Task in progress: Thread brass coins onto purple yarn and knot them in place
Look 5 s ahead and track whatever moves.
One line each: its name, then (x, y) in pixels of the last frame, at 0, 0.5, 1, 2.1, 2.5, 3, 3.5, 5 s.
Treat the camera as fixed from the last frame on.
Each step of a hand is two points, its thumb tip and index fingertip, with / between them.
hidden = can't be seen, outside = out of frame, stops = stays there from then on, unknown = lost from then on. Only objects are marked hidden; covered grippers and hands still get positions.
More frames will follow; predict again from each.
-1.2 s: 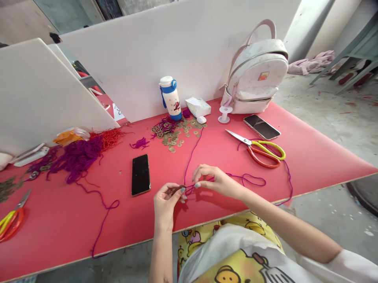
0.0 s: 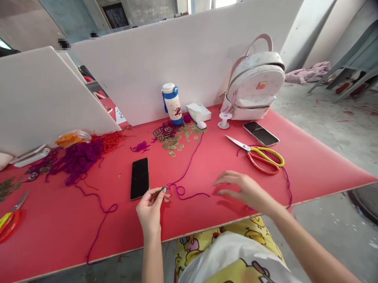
purple yarn with knotted brass coins: (168, 188) (167, 191) (170, 189) (172, 189) (195, 187) (194, 188) stops
left hand: (164, 189)/(161, 189) (163, 192)/(159, 191) (166, 191)/(163, 191) (169, 192)/(165, 189) (191, 192)/(189, 189) (190, 189)/(185, 185) (191, 189)/(184, 184) (191, 188)/(182, 183)
right hand: (220, 191)/(216, 189) (231, 172)/(230, 174) (280, 146)/(271, 148) (262, 151)/(265, 151) (202, 175)/(204, 179) (199, 178)/(194, 182) (197, 181)/(190, 182) (198, 186)/(186, 186)

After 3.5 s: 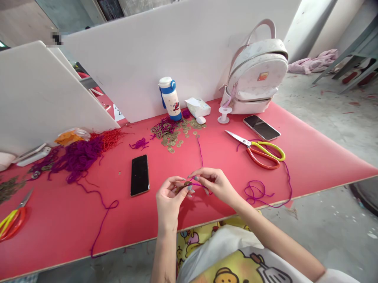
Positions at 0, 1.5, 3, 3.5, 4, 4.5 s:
right hand: (195, 178)/(189, 178) (196, 182)/(184, 182) (198, 183)/(191, 184) (197, 182)/(191, 183) (198, 179)/(197, 181) (196, 181)/(196, 184)

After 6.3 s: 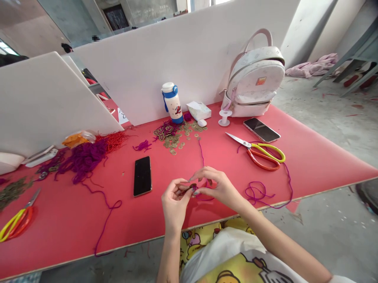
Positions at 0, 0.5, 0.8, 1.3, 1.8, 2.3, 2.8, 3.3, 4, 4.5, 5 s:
purple yarn with knotted brass coins: (194, 187) (183, 187) (182, 188) (190, 187) (194, 184) (201, 183) (206, 188) (200, 185) (192, 183) (192, 186) (186, 187)
left hand: (193, 187)/(187, 183) (179, 190)/(176, 184) (178, 192)/(175, 186) (188, 189)/(184, 187) (185, 187)/(184, 188) (205, 186)/(210, 186) (207, 185)/(218, 193) (194, 180)/(202, 176) (192, 184)/(190, 179) (190, 186)/(192, 184) (183, 189)/(185, 180)
right hand: (194, 189)/(191, 183) (254, 141)/(256, 144) (277, 140)/(275, 143) (197, 190)/(198, 197) (211, 172)/(213, 185) (201, 177)/(209, 189) (208, 165)/(217, 177) (213, 161)/(221, 174) (210, 168)/(217, 179) (210, 173)/(211, 184) (212, 168)/(217, 177)

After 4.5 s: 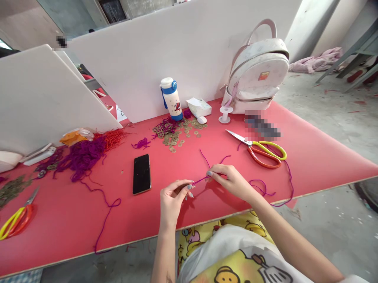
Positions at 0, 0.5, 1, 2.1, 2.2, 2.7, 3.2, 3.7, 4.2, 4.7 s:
purple yarn with knotted brass coins: (192, 184) (186, 185) (172, 185) (182, 160) (181, 160) (180, 162) (182, 163) (190, 172) stops
brass coin: hidden hidden hidden (172, 145) (172, 145) (172, 149) (181, 146) (188, 165) (186, 167) (185, 169)
left hand: (190, 185)/(192, 182) (183, 188)/(184, 178) (166, 189)/(168, 185) (180, 160)/(180, 159) (179, 160)/(179, 159) (177, 160)/(177, 161) (179, 162)/(179, 162) (186, 168)/(186, 167) (188, 171)/(188, 168) (188, 172)/(187, 170)
right hand: (210, 172)/(211, 182) (212, 166)/(217, 175) (248, 148)/(245, 153) (179, 154)/(181, 157) (178, 153)/(179, 156) (173, 149)/(172, 148) (181, 146)/(179, 147) (187, 160)/(188, 162) (185, 163)/(186, 164) (188, 165)/(183, 166)

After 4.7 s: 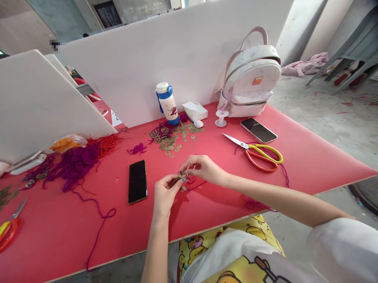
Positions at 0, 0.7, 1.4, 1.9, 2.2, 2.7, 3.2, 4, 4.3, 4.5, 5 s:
purple yarn with knotted brass coins: (186, 180) (185, 180) (172, 183) (173, 187) (181, 190) (192, 204) (187, 194) (191, 186) stops
brass coin: (182, 177) (181, 177) (191, 177) (192, 175) (179, 192) (190, 206) (185, 195) (187, 187) stops
left hand: (186, 179)/(185, 177) (184, 180)/(183, 177) (168, 189)/(168, 185) (168, 189)/(163, 178) (178, 191)/(169, 175) (193, 203)/(189, 188) (186, 194)/(186, 192) (187, 187)/(185, 186) stops
right hand: (185, 172)/(180, 173) (183, 171)/(183, 174) (207, 154)/(206, 152) (198, 164)/(197, 165) (205, 154)/(206, 155) (224, 135)/(224, 137) (219, 136)/(218, 136) (202, 178)/(200, 180) (193, 190)/(194, 190) (194, 188)/(194, 191) (203, 185)/(202, 186)

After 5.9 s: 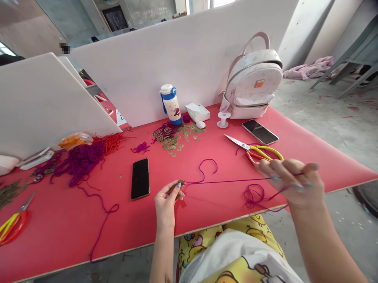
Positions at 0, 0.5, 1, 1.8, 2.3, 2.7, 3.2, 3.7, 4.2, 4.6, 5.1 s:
purple yarn with knotted brass coins: (185, 183) (182, 182) (197, 182) (195, 185) (195, 186) (195, 185) (196, 187) (196, 188) (196, 187) (193, 188) (192, 189)
left hand: (181, 185)/(179, 181) (177, 184)/(175, 180) (192, 186)/(190, 182) (191, 187)/(193, 185) (190, 187)/(191, 185) (191, 187)/(187, 180) (192, 187)/(188, 181) (192, 187)/(187, 182) (192, 187)/(187, 181) (192, 186)/(184, 179) (191, 187)/(183, 180)
right hand: (311, 163)/(300, 183) (284, 166)/(282, 156) (206, 170)/(203, 172) (203, 169)/(203, 175) (199, 182)/(192, 183) (199, 177)/(197, 180) (197, 179)/(196, 182) (195, 181)/(194, 184) (196, 179)/(193, 184) (198, 182)/(191, 186) (196, 182)/(194, 185)

